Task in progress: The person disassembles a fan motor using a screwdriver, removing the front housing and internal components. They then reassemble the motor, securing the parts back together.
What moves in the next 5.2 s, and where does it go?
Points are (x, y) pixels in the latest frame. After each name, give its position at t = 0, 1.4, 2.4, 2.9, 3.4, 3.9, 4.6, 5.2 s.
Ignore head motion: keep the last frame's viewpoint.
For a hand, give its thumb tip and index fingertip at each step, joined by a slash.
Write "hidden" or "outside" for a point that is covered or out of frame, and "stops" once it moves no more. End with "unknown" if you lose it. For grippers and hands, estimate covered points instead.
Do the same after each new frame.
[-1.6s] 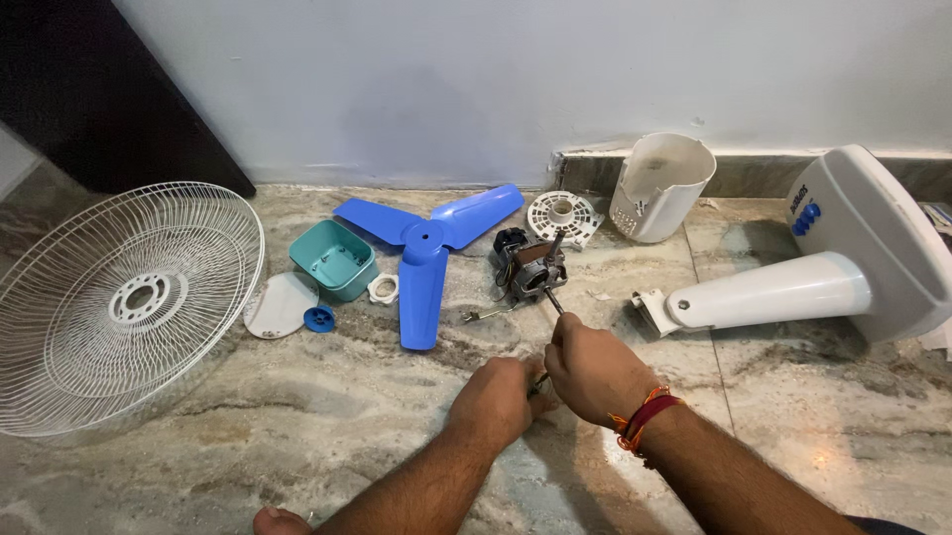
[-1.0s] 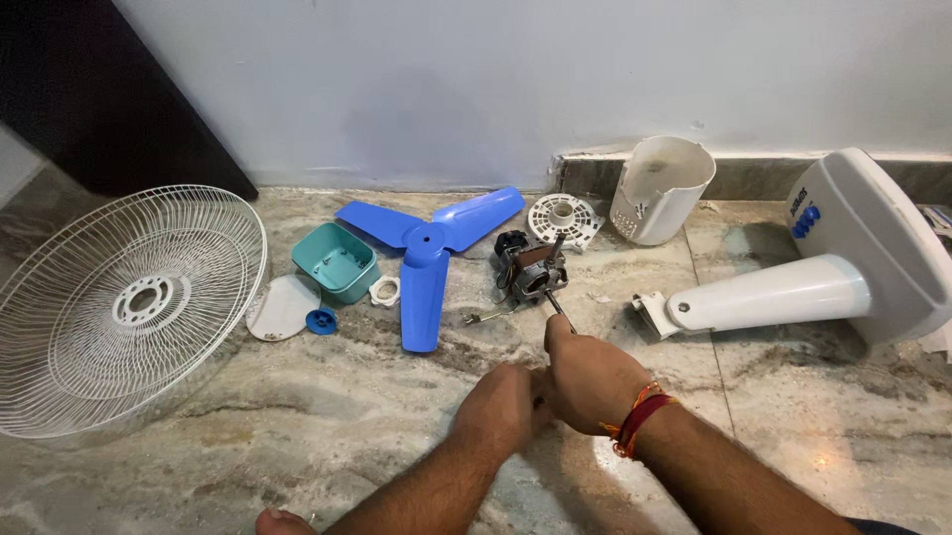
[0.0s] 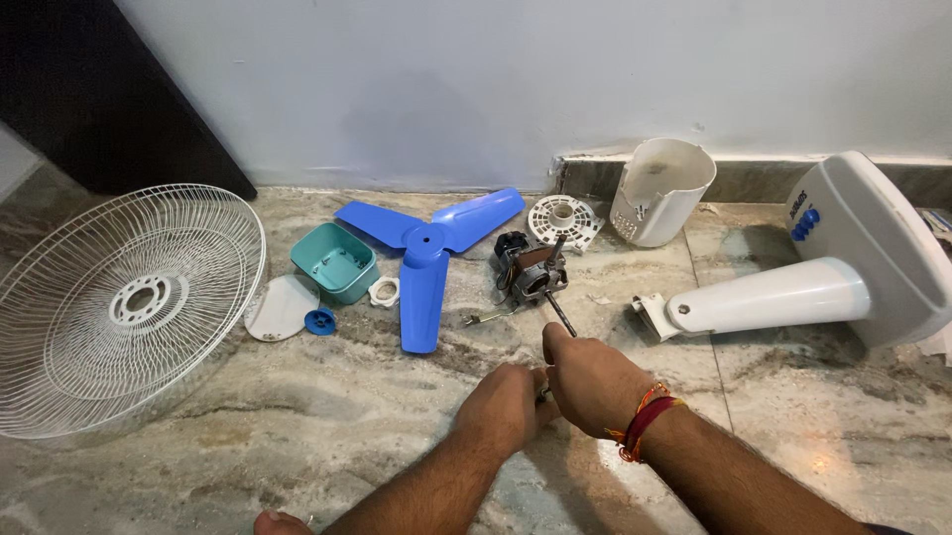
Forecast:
green-handled screwdriver: (543, 392) (593, 331) (580, 305) (586, 336) (559, 310) (535, 361) (521, 343) (547, 370)
round plastic gear: hidden (548, 346) (549, 326) (527, 327) (492, 290) (497, 335) (487, 324) (497, 331)
left hand: (560, 411)/(538, 400) (552, 353)/(566, 337) (562, 350)/(563, 312) (547, 352)/(540, 325) (516, 298)/(523, 289) (496, 292)/(514, 332) (492, 289)/(506, 325) (507, 294)/(512, 335)
right hand: (552, 373)/(559, 358) (608, 337)/(590, 334) (591, 309)/(580, 323) (572, 340)/(580, 333) (566, 322)/(570, 342) (550, 378)/(534, 387) (544, 346)/(519, 373) (557, 351)/(525, 376)

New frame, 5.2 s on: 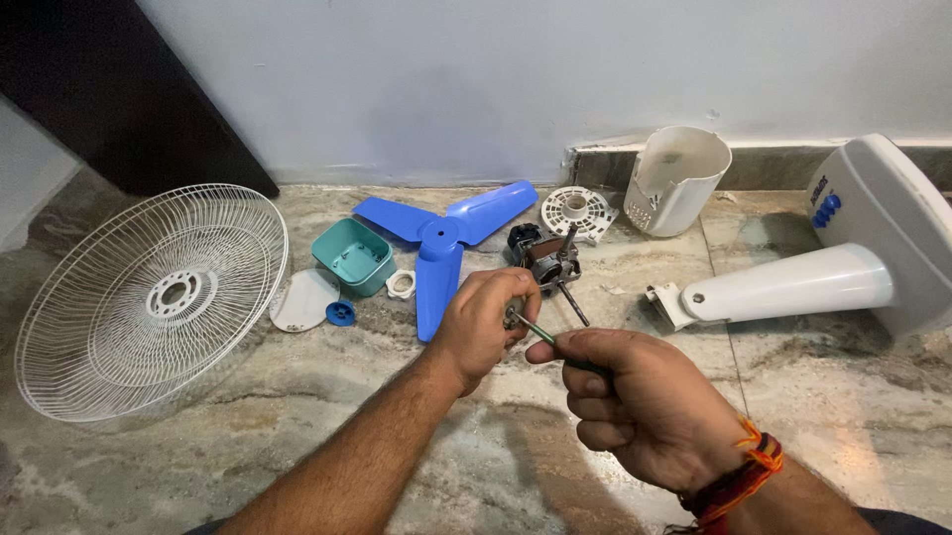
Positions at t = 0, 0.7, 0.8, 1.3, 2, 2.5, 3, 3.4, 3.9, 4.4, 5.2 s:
green-handled screwdriver: (562, 351) (541, 328) (541, 327) (550, 334) (547, 329) (554, 326) (572, 338) (547, 334) (551, 323) (541, 318) (536, 321)
left hand: (522, 277)/(528, 318) (525, 279)/(531, 313) (524, 279)/(530, 312) (535, 285)/(537, 318) (534, 284)/(538, 321) (527, 282)/(533, 316) (524, 284)/(532, 315) (518, 275)/(528, 306) (510, 265)/(525, 297) (511, 267)/(523, 299) (516, 271)/(515, 304)
right hand: (572, 332)/(541, 356) (564, 353)/(548, 327) (567, 347)/(552, 322) (564, 335)/(559, 369) (570, 339)/(579, 364) (556, 333)/(569, 335) (548, 340)/(559, 326) (580, 351)/(560, 366) (568, 317)/(542, 343) (558, 315)/(537, 342) (556, 323)/(543, 340)

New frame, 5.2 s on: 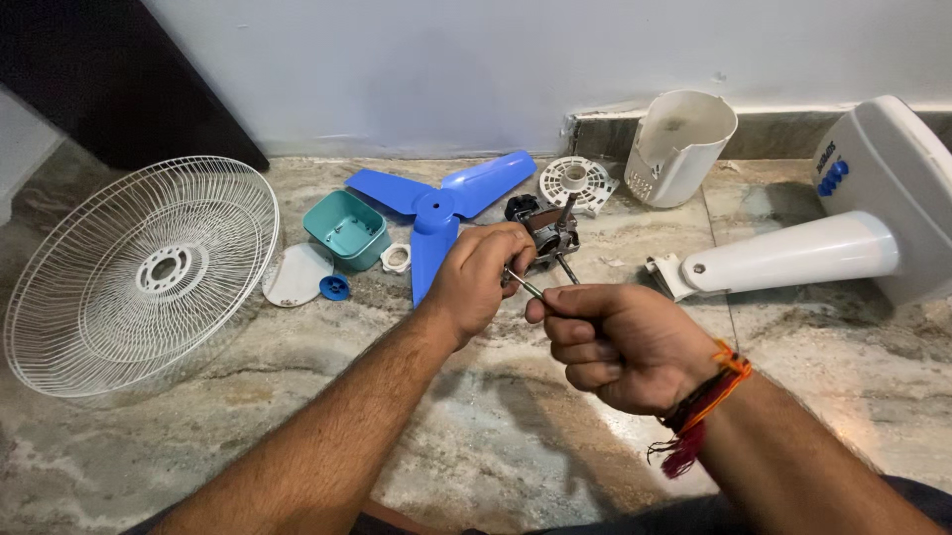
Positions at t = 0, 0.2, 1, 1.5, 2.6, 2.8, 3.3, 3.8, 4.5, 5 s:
green-handled screwdriver: (533, 290) (546, 292) (547, 295) (555, 316) (552, 305) (537, 288) (576, 259) (569, 266) (608, 258) (600, 265)
round plastic gear: (506, 275) (511, 270) (518, 276) (513, 272) (513, 272) (513, 272) (510, 267) (531, 281) (488, 305) (512, 311)
left hand: (512, 238)/(512, 272) (516, 240)/(517, 270) (522, 239)/(522, 274) (519, 237)/(521, 271) (522, 235)/(523, 273) (518, 239)/(521, 274) (513, 234)/(529, 264) (527, 248)/(558, 254) (512, 329)/(489, 295) (544, 298)/(538, 251)
right hand: (553, 292)/(540, 309) (559, 285)/(559, 296) (538, 302)/(539, 297) (550, 306)/(541, 320) (557, 295)/(540, 318) (547, 292)/(548, 306) (557, 270)/(559, 282) (543, 279)/(545, 301) (582, 267)/(581, 274) (581, 274)/(575, 283)

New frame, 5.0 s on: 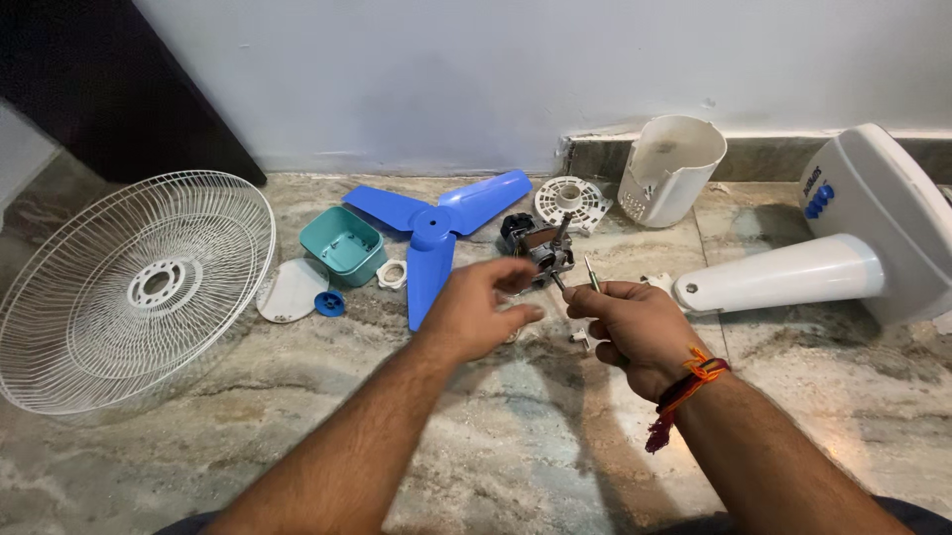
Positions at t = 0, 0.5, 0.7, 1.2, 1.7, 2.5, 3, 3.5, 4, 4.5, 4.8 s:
green-handled screwdriver: (595, 285) (600, 292) (605, 279) (605, 283) (610, 274) (619, 303) (559, 342) (603, 308) (606, 304) (599, 310) (598, 313)
round plastic gear: (512, 334) (512, 334) (512, 334) (512, 334) (505, 327) (465, 306) (463, 300) (459, 290) stops
flat metal link arm: (498, 296) (498, 296) (498, 296) (498, 296) (497, 294) (494, 291) (504, 295) (492, 285) (505, 294) (485, 292) (471, 290)
small white plastic piece: (580, 337) (580, 337) (580, 337) (580, 337) (580, 337) (580, 337) (537, 348) hidden hidden hidden hidden
left hand: (540, 318)/(535, 271) (547, 292)/(548, 279) (466, 245)/(463, 234) (297, 212)/(310, 220) (507, 322)/(513, 304) (450, 302)/(465, 277) (476, 317)/(486, 304) (529, 335)/(537, 334) (496, 327)/(494, 284) (478, 315)/(486, 306) (489, 319)/(467, 298)
right hand: (577, 294)/(571, 303) (580, 290)/(565, 288) (587, 289)/(566, 285) (586, 303)/(575, 297) (585, 294)/(578, 291) (610, 330)/(606, 321) (552, 358)/(543, 346) (587, 323)/(588, 316) (584, 320)/(594, 311) (582, 319)/(583, 321) (579, 324)/(576, 325)

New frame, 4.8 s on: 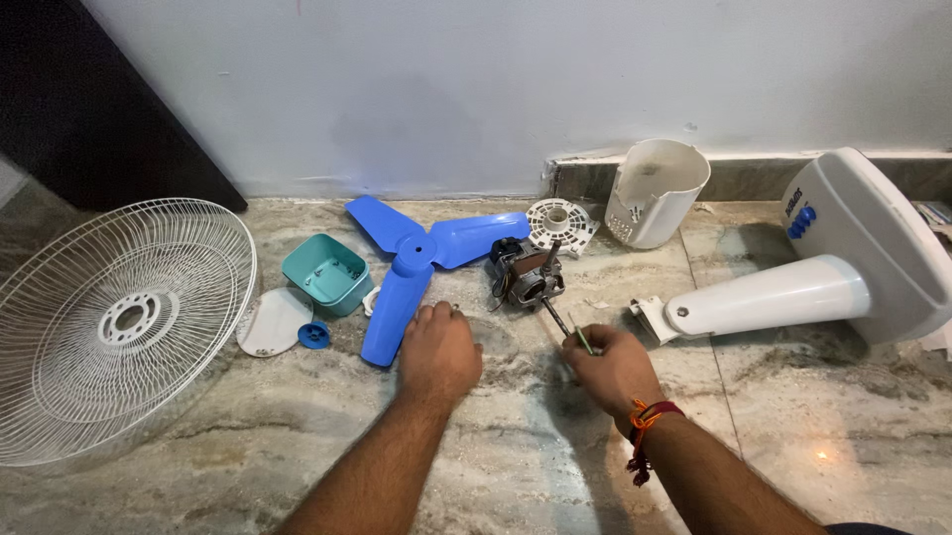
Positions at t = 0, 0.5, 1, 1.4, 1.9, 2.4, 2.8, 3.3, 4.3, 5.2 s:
green-handled screwdriver: (583, 339) (577, 335) (586, 327) (610, 320) (627, 319) (611, 294) (608, 290) (608, 292) (652, 260) (638, 268)
fan motor: (527, 275) (530, 273) (530, 273) (537, 272) (541, 283) (536, 284) (539, 294) (521, 295) (549, 305) (549, 283)
flat metal link arm: (460, 320) (429, 318) stops
left hand: (475, 348)/(452, 326) (508, 334)/(492, 283) (490, 339)/(481, 334) (490, 305)/(472, 255) (501, 268)/(506, 273) (464, 273)/(482, 279) (474, 291)/(493, 293) (463, 296)/(479, 303) (504, 287)/(517, 306) (504, 228)/(497, 240)
right hand: (564, 351)/(562, 351) (559, 351)/(557, 338) (568, 343)/(566, 335) (585, 334)/(592, 316) (591, 321)/(603, 321) (576, 301)/(577, 278) (571, 295)/(571, 288) (559, 308)/(580, 265) (608, 253)/(602, 272) (587, 317)/(588, 263)

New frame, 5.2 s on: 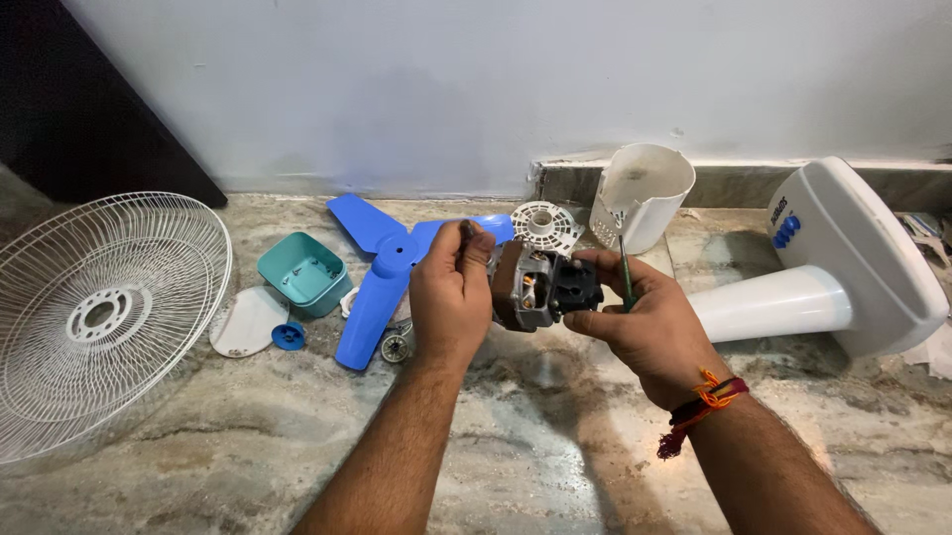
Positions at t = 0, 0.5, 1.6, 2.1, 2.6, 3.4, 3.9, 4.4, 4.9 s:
green-handled screwdriver: (625, 275) (639, 282) (588, 305) (570, 310) (595, 289) (608, 280) (580, 275) (589, 274) (605, 310)
fan motor: (535, 288) (561, 282) (532, 318) (533, 328) (510, 324) (507, 288) (508, 283) (523, 287) (553, 302)
left hand: (490, 232)/(483, 243) (528, 266)/(529, 256) (515, 312)/(493, 281) (540, 372)/(530, 280) (523, 372)/(518, 283) (539, 321)/(494, 258) (540, 320)/(500, 256) (548, 331)/(516, 261) (558, 354)/(544, 273)
right hand: (572, 324)/(574, 269) (586, 319)/(596, 269) (547, 348)/(550, 293) (546, 356)/(526, 291) (599, 325)/(582, 271) (583, 285)/(594, 283) (554, 275)/(573, 275) (568, 261)/(588, 285) (610, 275)/(633, 347)

